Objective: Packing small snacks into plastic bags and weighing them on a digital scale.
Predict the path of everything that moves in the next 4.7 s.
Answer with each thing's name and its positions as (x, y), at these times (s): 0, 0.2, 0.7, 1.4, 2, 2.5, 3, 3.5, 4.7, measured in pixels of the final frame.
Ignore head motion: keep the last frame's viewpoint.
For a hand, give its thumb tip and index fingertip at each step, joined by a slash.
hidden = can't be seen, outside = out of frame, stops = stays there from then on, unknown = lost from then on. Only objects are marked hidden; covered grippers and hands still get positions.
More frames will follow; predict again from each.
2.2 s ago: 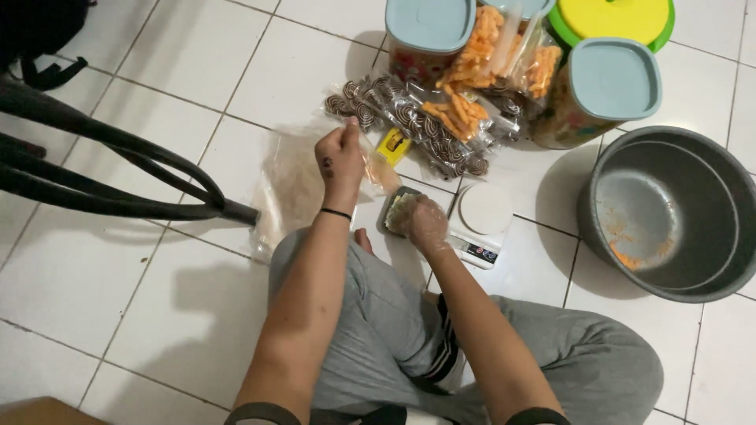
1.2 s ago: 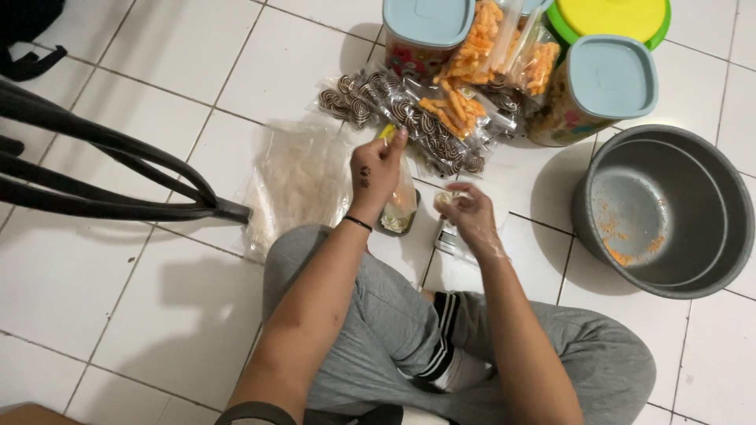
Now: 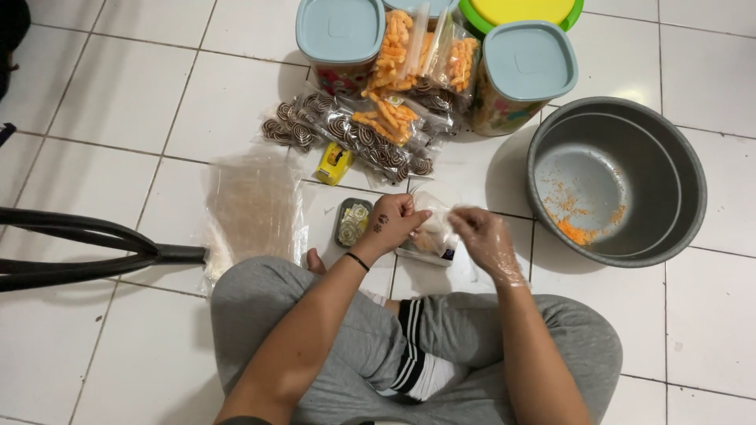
clear plastic bag of orange snack sticks: (430, 231) (429, 233) (426, 238) (431, 240) (433, 232) (432, 221) (433, 222) (426, 219) (419, 209)
small round label: (457, 212) (467, 208) (437, 228) (449, 226) (446, 218) (449, 213) (436, 214) (428, 202) (404, 216)
left hand: (425, 213)/(404, 221) (429, 218)/(419, 217) (434, 219)/(432, 218) (432, 221)/(435, 222) (429, 203)/(417, 192) (445, 214)/(430, 209) (428, 198)/(427, 209) (419, 193)/(412, 198) (399, 179)/(403, 186)
right hand: (451, 217)/(454, 216) (466, 217)/(460, 202) (442, 235)/(444, 230) (447, 233)/(457, 232) (440, 226)/(451, 225) (456, 222)/(466, 215) (446, 220)/(453, 218) (464, 220)/(464, 206) (470, 216)/(472, 205)

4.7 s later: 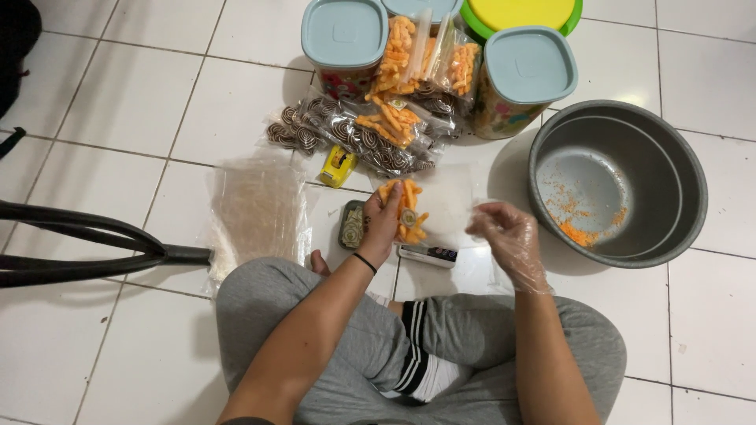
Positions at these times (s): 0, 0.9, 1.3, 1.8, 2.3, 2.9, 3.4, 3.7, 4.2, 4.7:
clear plastic bag of orange snack sticks: (423, 210) (418, 205) (447, 235) (441, 237) (432, 235) (434, 230) (435, 233) (435, 233) (435, 244) (444, 232)
small round label: (408, 217) (401, 207) (414, 225) (432, 251) (413, 251) hidden hidden hidden hidden hidden
left hand: (403, 181)/(407, 187) (386, 180)/(393, 184) (439, 218)/(427, 180) (433, 205)/(438, 205) (417, 200)/(424, 203) (418, 201)/(428, 197) (414, 203)/(421, 206) (423, 219)/(424, 198) (423, 231)/(428, 226) (419, 208)/(424, 199)
right hand: (473, 217)/(476, 206) (463, 227)/(476, 185) (477, 212)/(478, 215) (472, 210)/(472, 211) (471, 207)/(464, 210) (466, 212)/(463, 213) (477, 223)/(469, 213) (460, 227)/(466, 207) (446, 241)/(449, 224) (469, 218)/(466, 210)

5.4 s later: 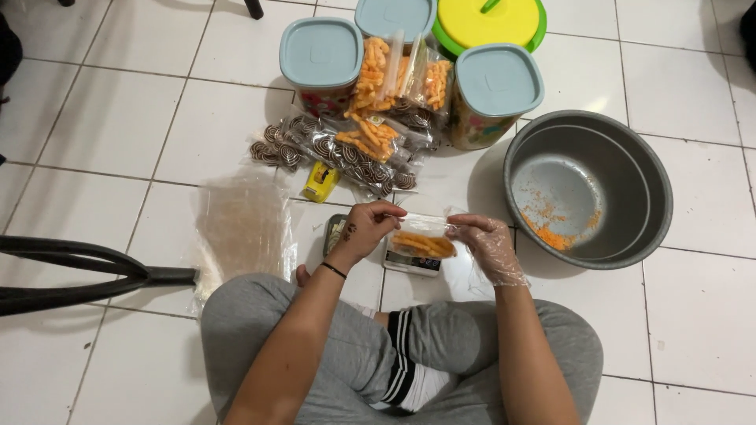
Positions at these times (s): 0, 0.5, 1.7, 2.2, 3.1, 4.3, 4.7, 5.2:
right hand: (458, 230)/(452, 218) (450, 228)/(449, 221) (452, 229)/(448, 222) (446, 232)/(447, 217) (438, 227)/(458, 202) (444, 231)/(444, 227) (450, 230)/(448, 225) (454, 237)/(449, 228)

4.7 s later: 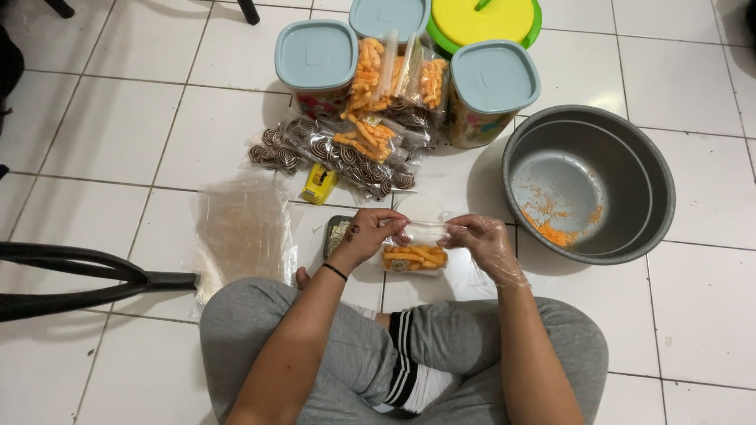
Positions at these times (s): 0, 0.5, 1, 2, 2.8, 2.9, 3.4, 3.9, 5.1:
clear plastic bag of orange snack sticks: (415, 250) (415, 249) (420, 254) (428, 251) (416, 268) (417, 270) (414, 261) (414, 253) (383, 250)
small round label: (398, 266) (397, 259) (401, 258) (410, 256) (395, 275) (396, 277) (393, 270) (396, 261) hidden
left hand: (402, 224)/(408, 221) (396, 222)/(406, 216) (405, 237)/(410, 224) (375, 224)/(377, 237) (405, 247)/(408, 243) (406, 246)/(408, 242) (394, 233)/(401, 227) (397, 234)/(405, 227) (321, 200)/(316, 193)
right hand: (448, 228)/(447, 223) (453, 235)/(447, 226) (439, 250)/(439, 234) (445, 238)/(445, 237) (428, 250)/(428, 249) (429, 248)/(429, 247) (437, 241)/(436, 234) (442, 240)/(441, 232) (397, 235)/(395, 233)

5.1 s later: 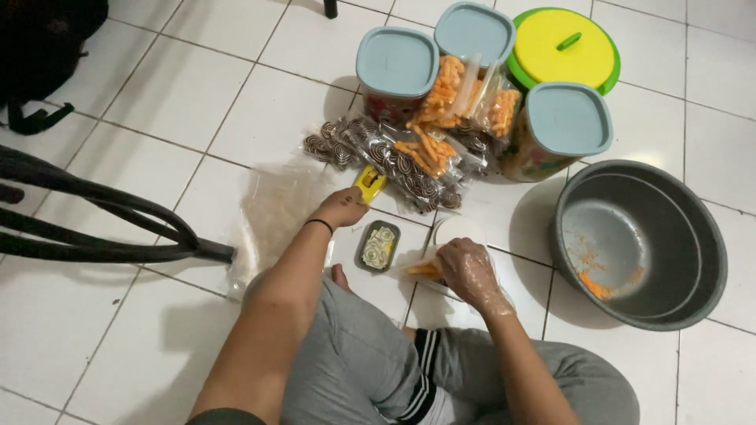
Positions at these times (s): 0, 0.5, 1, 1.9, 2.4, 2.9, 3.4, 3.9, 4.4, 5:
clear plastic bag of orange snack sticks: (423, 269) (397, 244) (392, 248) (379, 233) (379, 238) (378, 236) (387, 240) (447, 257) (471, 260) (473, 266)
left hand: (367, 206)/(361, 198) (366, 186)/(366, 188) (363, 181)/(367, 185) (355, 187)/(353, 194) (352, 190)/(354, 195) (355, 186)/(353, 188) (356, 183)/(351, 186) (414, 179)/(413, 168) (469, 246)/(468, 213) (467, 249)/(466, 226)
right hand: (440, 258)/(438, 256) (404, 225)/(400, 222) (397, 227)/(399, 225) (360, 207)/(361, 197) (368, 214)/(363, 200) (368, 205)/(358, 190) (395, 220)/(394, 216) (472, 249)/(470, 241) (481, 254)/(483, 246) (477, 258)/(475, 250)

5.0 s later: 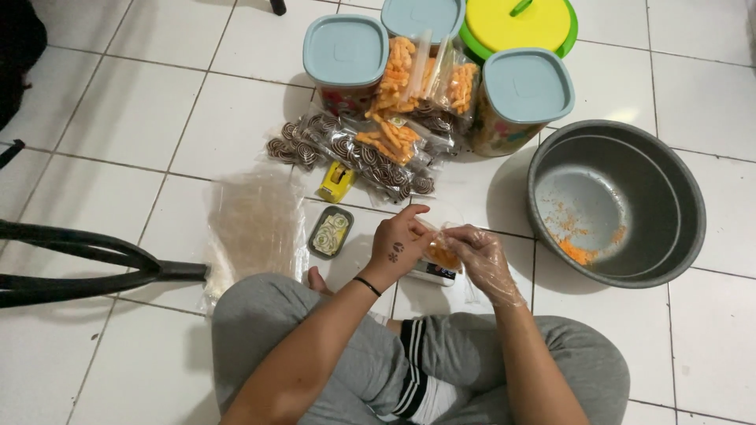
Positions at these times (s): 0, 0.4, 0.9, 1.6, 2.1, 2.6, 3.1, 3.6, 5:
clear plastic bag of orange snack sticks: (441, 251) (438, 247) (436, 265) (424, 259) (429, 269) (427, 268) (426, 258) (427, 252) (430, 253)
left hand: (432, 236)/(429, 212) (429, 220)/(412, 201) (431, 243)/(435, 241) (423, 238)/(427, 239) (425, 252)/(427, 253) (422, 245)/(425, 248) (414, 232)/(419, 235) (410, 223)/(417, 221) (407, 239)/(418, 230)
right hand: (444, 243)/(441, 235) (454, 243)/(451, 236) (455, 253)/(454, 244) (435, 249)/(431, 237) (438, 257)/(437, 259) (440, 254)/(439, 253) (461, 240)/(459, 240) stops

